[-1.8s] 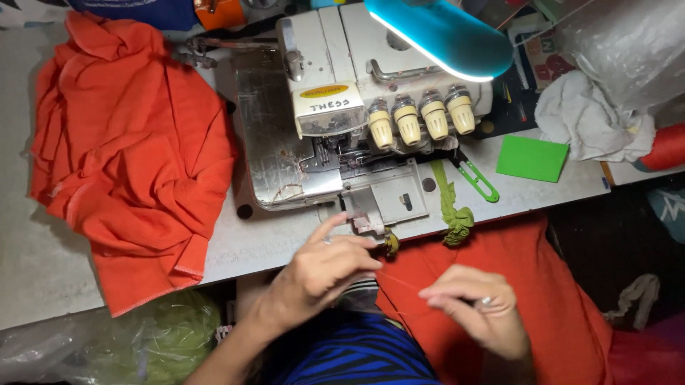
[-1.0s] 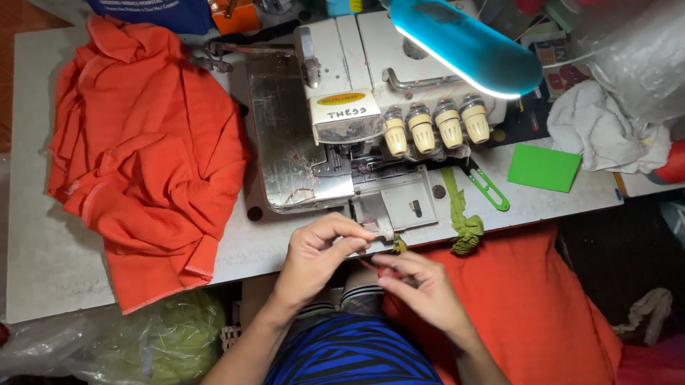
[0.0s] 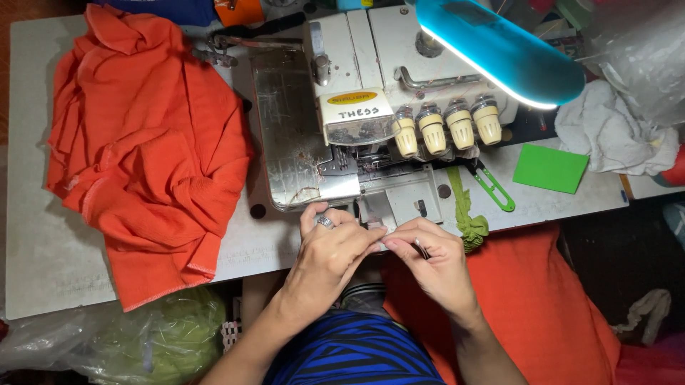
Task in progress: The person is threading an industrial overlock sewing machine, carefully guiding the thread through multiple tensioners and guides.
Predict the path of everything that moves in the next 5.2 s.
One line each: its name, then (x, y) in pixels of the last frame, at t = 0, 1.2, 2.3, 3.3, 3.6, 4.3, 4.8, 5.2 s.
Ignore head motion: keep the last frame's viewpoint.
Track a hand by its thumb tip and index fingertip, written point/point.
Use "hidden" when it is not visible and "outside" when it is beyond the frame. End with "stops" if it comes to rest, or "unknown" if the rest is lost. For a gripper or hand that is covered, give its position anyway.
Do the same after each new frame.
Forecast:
blue gooseneck lamp: (501, 53) (501, 53) (501, 53) (501, 53) (479, 41) (406, 167) (408, 162) (408, 160)
metal tweezers: (421, 249) (452, 225) (447, 228) (388, 200) hidden hidden hidden (369, 169)
thin red thread: (383, 241) (389, 207) (386, 197) hidden hidden hidden hidden hidden
left hand: (377, 244)/(383, 229) (384, 213)/(389, 211) (379, 220)/(382, 196) unknown
right hand: (389, 242)/(385, 244) (442, 225)/(448, 214) (436, 221)/(448, 226) (373, 184)/(379, 197) (475, 202)/(504, 86) (384, 158)/(399, 157) (397, 170)/(400, 158) (401, 170)/(404, 155)

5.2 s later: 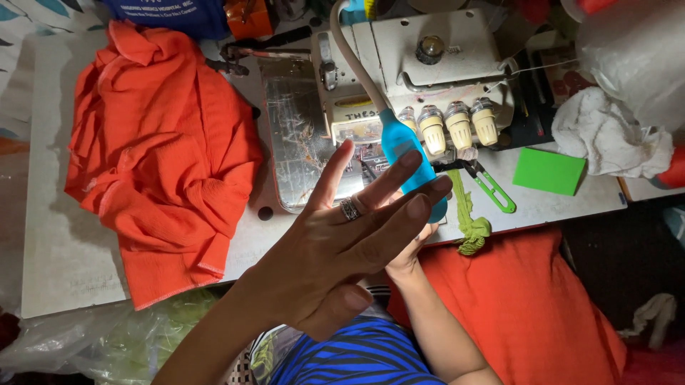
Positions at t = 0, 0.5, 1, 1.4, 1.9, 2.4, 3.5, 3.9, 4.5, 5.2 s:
metal tweezers: (372, 175) (373, 175) (373, 175) (374, 175) (373, 174) (373, 174) (390, 199) (390, 199) (388, 197) (450, 239)
left hand: (370, 296)/(427, 208) (370, 298)/(426, 210) (369, 298)/(424, 211) (368, 298)/(424, 211) (369, 299)/(423, 212) (365, 305)/(420, 218) (309, 301)/(341, 213) (340, 256)/(343, 231) (357, 262)/(357, 230) (356, 226)/(353, 203)
right hand: (403, 176)/(406, 161) (403, 175)/(411, 160) (408, 182)/(412, 162) (395, 171)/(406, 160) (390, 169)/(410, 160) (389, 172)/(409, 163) (383, 180)/(380, 186) (380, 179)/(379, 182) (376, 179)/(379, 181) (424, 229)/(441, 232)

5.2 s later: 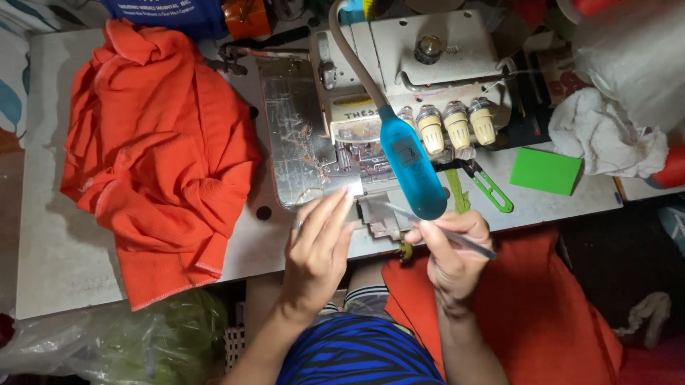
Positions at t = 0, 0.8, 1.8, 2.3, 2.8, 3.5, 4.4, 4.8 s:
metal tweezers: (447, 233) (453, 228) (473, 223) hidden hidden hidden (434, 210) (440, 214)
thin red thread: hidden hidden (399, 224) (403, 241) (405, 237) hidden hidden hidden
left hand: (354, 220)/(352, 197) (353, 166)/(344, 168) (389, 267)/(394, 274) (385, 269)/(388, 278) (369, 226)/(383, 210) (325, 218)/(342, 207) (323, 214)/(337, 201) (322, 216)/(337, 203)
right hand: (422, 223)/(439, 226) (431, 214)/(441, 214) (470, 207)/(456, 215) (374, 172)/(372, 177) (416, 246)/(423, 264) (456, 215)/(426, 198) (400, 196)/(403, 189) (405, 198)/(407, 202)

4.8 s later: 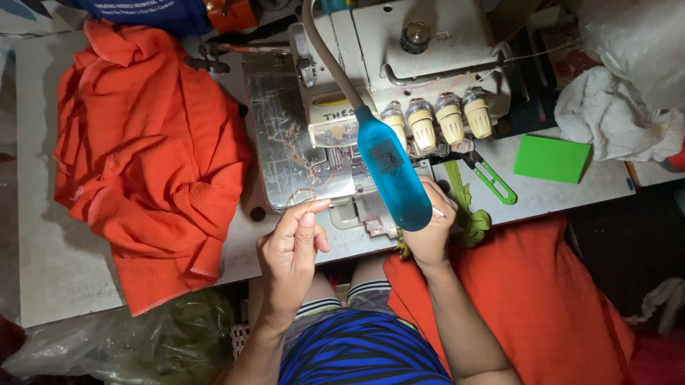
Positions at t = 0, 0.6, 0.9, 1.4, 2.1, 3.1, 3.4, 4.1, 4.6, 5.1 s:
metal tweezers: (436, 210) (435, 207) (434, 194) (458, 207) hidden hidden hidden hidden hidden (466, 257)
thin red thread: hidden hidden hidden hidden hidden (397, 280) (380, 259) hidden hidden hidden
left hand: (309, 219)/(325, 205) (309, 220)/(325, 207) (309, 220)/(326, 207) (329, 238)/(346, 231) (441, 377)/(462, 371) (366, 257)/(381, 246) (389, 305)/(406, 294) (374, 225)/(392, 221) (425, 320)/(443, 316) (378, 222)/(397, 217)
right hand: (399, 194)/(401, 199) (391, 194)/(400, 182) (393, 196)/(397, 190) (436, 200)/(445, 192) (423, 211)/(402, 223) (444, 314)/(432, 307) (416, 219)/(395, 239) (487, 348)/(471, 341) (404, 207)/(396, 227) (424, 272)/(421, 270)

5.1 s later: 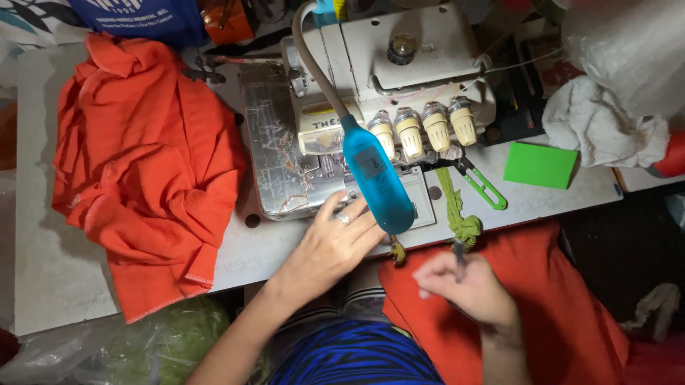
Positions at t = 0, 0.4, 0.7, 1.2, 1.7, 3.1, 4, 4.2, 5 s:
metal tweezers: (460, 262) (535, 248) (466, 196) hidden hidden (433, 213) (392, 197) (384, 194) (424, 234)
green thread snips: (483, 185) (483, 185) (476, 179) (450, 234) (407, 245) (472, 189) stops
left hand: (372, 228)/(390, 223) (366, 217)/(369, 224) (379, 234)/(372, 232) (371, 226)/(367, 227) (373, 224)/(370, 225) (353, 236)/(355, 239) (370, 251)/(374, 252) (371, 255)/(372, 250) (371, 248)/(370, 246)
right hand: (419, 277)/(416, 275) (511, 244)/(487, 248) (470, 188)/(486, 176) (461, 231)/(452, 219) (391, 249)/(397, 246) (380, 181)/(387, 190) (366, 178)/(370, 174) (362, 183)/(362, 180) (398, 234)/(403, 228)

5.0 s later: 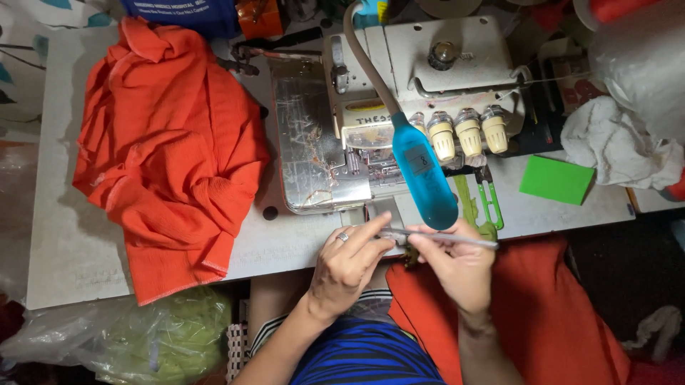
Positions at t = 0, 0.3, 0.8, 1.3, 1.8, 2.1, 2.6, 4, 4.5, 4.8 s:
metal tweezers: (441, 236) (489, 236) hidden hidden hidden hidden hidden (459, 216) (449, 212) (442, 214)
left hand: (389, 245)/(389, 244) (378, 248)/(381, 247) (416, 263)/(421, 259) (417, 267)/(422, 263) (418, 269)/(423, 267) (412, 269)/(418, 267) (413, 277)/(422, 272) (400, 242)/(404, 244) (390, 216)/(398, 212) (395, 220)/(396, 187)
right hand: (415, 234)/(420, 229) (458, 226)/(458, 222) (517, 123)/(512, 113) (506, 94)/(497, 87) (499, 102)/(507, 116) (506, 84)/(507, 102) (523, 94)/(513, 99) (419, 214)/(419, 208) (428, 207)/(416, 227) (425, 198)/(395, 233)

